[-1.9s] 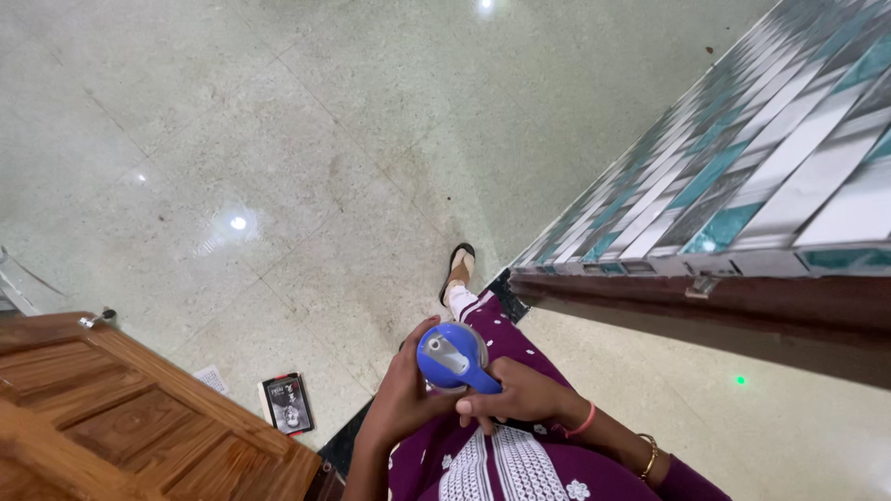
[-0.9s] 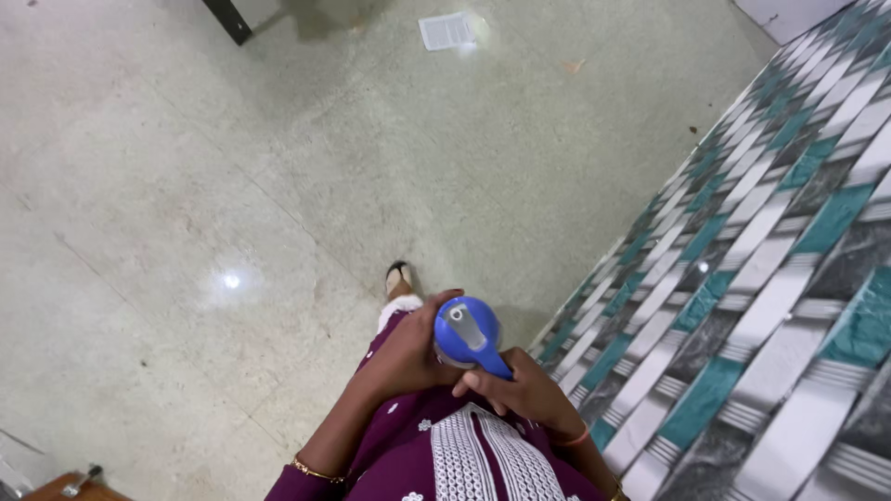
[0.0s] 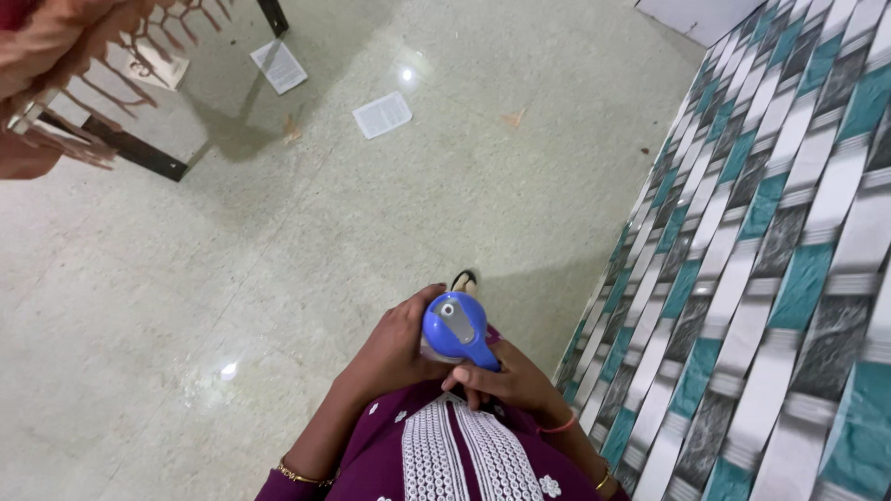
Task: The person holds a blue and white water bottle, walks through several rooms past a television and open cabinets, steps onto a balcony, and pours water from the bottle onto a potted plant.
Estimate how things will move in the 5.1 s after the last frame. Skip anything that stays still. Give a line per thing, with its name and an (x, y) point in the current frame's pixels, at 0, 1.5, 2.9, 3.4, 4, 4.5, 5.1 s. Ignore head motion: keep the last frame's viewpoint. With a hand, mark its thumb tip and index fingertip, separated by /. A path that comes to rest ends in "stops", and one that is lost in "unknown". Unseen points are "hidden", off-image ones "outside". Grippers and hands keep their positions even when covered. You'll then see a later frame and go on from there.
clear water bottle with blue lid and handle: (454, 328) outside outside outside outside outside outside
left hand: (458, 374)/(440, 285) outside outside outside outside outside outside
right hand: (459, 371)/(452, 386) (644, 5)/(625, 31) outside outside outside outside outside

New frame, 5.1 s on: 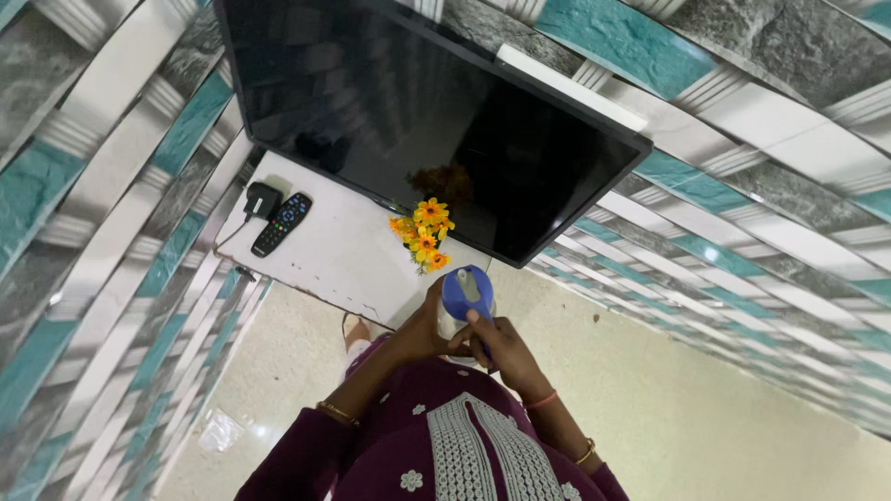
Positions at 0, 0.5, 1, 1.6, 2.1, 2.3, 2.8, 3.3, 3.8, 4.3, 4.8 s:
clear water bottle with blue lid and handle: (465, 298) (450, 283) (450, 290) (462, 279) (460, 279) (460, 280) (460, 281) (462, 279) (465, 279) (468, 279) (478, 297)
left hand: (474, 347)/(449, 273) (453, 317)/(443, 262) (455, 304)/(440, 272) (477, 290)/(444, 280) (476, 300)/(447, 278) (474, 301)/(443, 278) (472, 297)/(445, 275) (475, 296)/(446, 278) (480, 295)/(461, 278) (481, 291)/(469, 283) (485, 306)/(472, 297)
right hand: (472, 312)/(455, 349) (449, 254)/(433, 290) (441, 247)/(436, 283) (442, 253)/(452, 285) (440, 255)/(446, 287) (440, 254)/(444, 288) (439, 253)/(444, 287) (444, 251)/(446, 282) (452, 243)/(454, 277) (457, 241)/(457, 273) (475, 256)/(478, 290)

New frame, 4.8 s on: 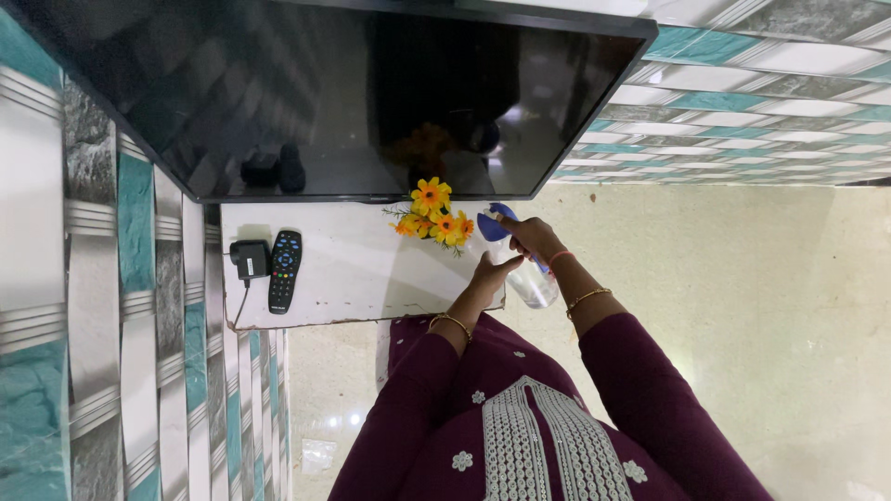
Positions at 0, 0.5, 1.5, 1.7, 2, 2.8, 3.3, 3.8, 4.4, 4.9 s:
clear water bottle with blue lid and handle: (514, 253) (496, 221) (481, 209) (482, 210) (484, 212) (487, 229) (519, 256) (581, 311) (638, 330) (663, 329)
left hand: (523, 258)/(501, 252) (408, 298)/(403, 314) (374, 362)/(384, 366) (376, 366)/(381, 369) (372, 370)/(381, 372) (352, 338)/(354, 336) (405, 236)/(402, 232) (414, 226)/(412, 220) (445, 230)/(441, 228) (472, 302)/(453, 298)
right hand: (498, 218)/(515, 249) (471, 211)/(488, 233) (453, 209)/(472, 222) (452, 209)/(473, 225) (452, 209)/(466, 220) (464, 207)/(487, 234) (530, 262)/(532, 291) (604, 320)/(592, 350) (662, 340)/(642, 363) (690, 346)/(678, 370)

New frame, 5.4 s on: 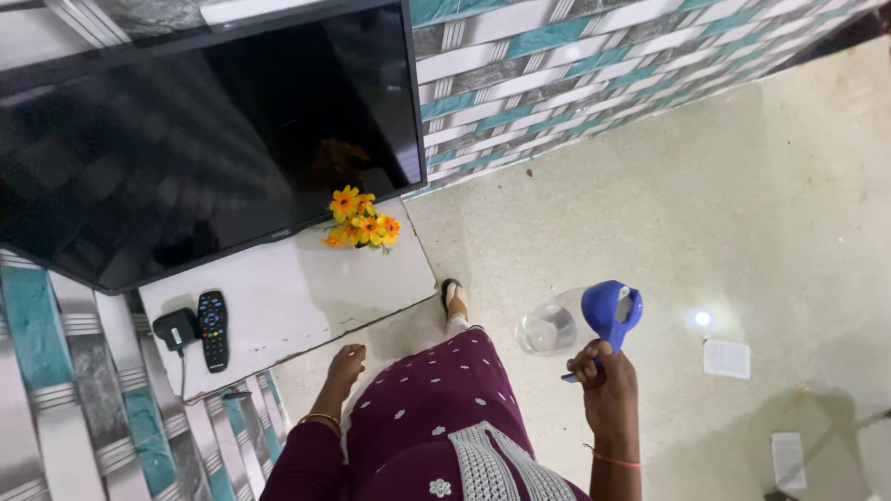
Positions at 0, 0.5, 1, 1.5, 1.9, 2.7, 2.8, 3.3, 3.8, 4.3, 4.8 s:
clear water bottle with blue lid and handle: (585, 317) (602, 423) (625, 465) (671, 430) (704, 434) (710, 247) (715, 222) (735, 164) (866, 94) outside outside
left hand: (369, 344)/(365, 344) (353, 397)/(351, 409) (405, 360)/(400, 361) (392, 410)/(385, 407) (458, 361)/(451, 365) (523, 237)/(519, 245) (522, 228)/(521, 235) (529, 211)/(522, 215) (604, 151)/(596, 158) (658, 118)/(648, 123) (726, 64)/(712, 70)
right hand: (607, 343)/(593, 354) (622, 462)/(605, 477) outside (695, 473)/(674, 491) (726, 477)/outside (723, 274)/(719, 296) (725, 242)/(716, 263) (740, 181)/(724, 196) (867, 107)/(845, 121) outside outside

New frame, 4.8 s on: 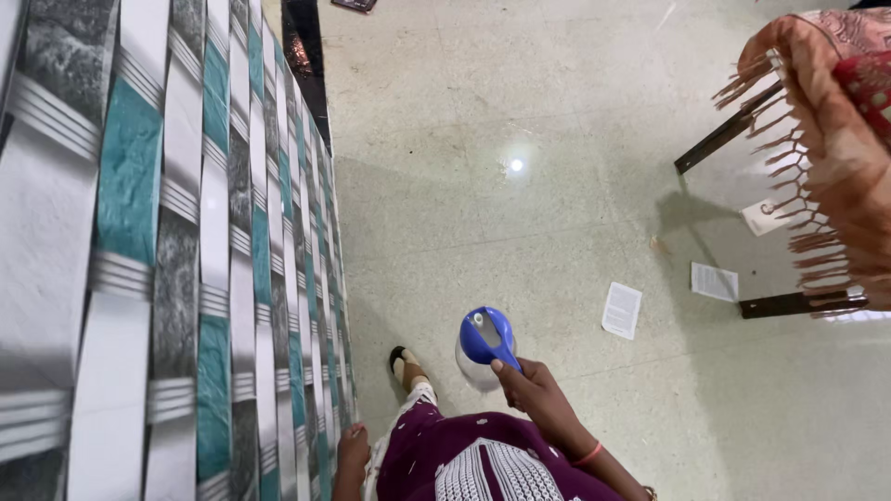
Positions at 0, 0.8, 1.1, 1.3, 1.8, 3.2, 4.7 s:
clear water bottle with blue lid and handle: (484, 342) (394, 218) (397, 133) (417, 95) (438, 72) outside outside
left hand: (364, 419)/(363, 418) (337, 360)/(344, 369) (334, 298)/(334, 311) (328, 238)/(328, 247) (345, 209)/(350, 222) (348, 114)/(352, 125) outside
right hand: (496, 363)/(503, 389) (404, 229)/(406, 251) (407, 145)/(411, 166) (426, 108)/(433, 128) (445, 80)/(450, 100) outside outside

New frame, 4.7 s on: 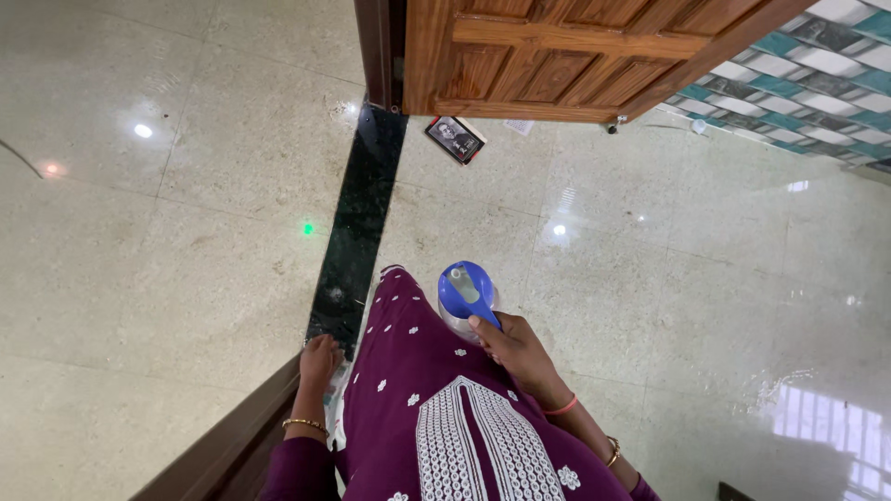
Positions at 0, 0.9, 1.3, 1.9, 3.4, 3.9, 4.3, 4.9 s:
clear water bottle with blue lid and handle: (466, 295) (376, 304) (375, 312) (372, 305) (382, 268) (397, 250) (401, 221) (415, 199)
left hand: (333, 329)/(337, 329) (315, 335)/(318, 337) (307, 331)/(312, 332) (317, 327)/(321, 328) (324, 314)/(328, 316) (329, 301)/(331, 305) (338, 288)/(340, 292) (341, 296)/(346, 304)
right hand: (476, 319)/(481, 343) (380, 332)/(387, 342) (371, 354)/(379, 348) (371, 347)/(381, 342) (382, 305)/(392, 306) (400, 282)/(407, 288) (413, 249)/(418, 256) (428, 221)/(434, 234)

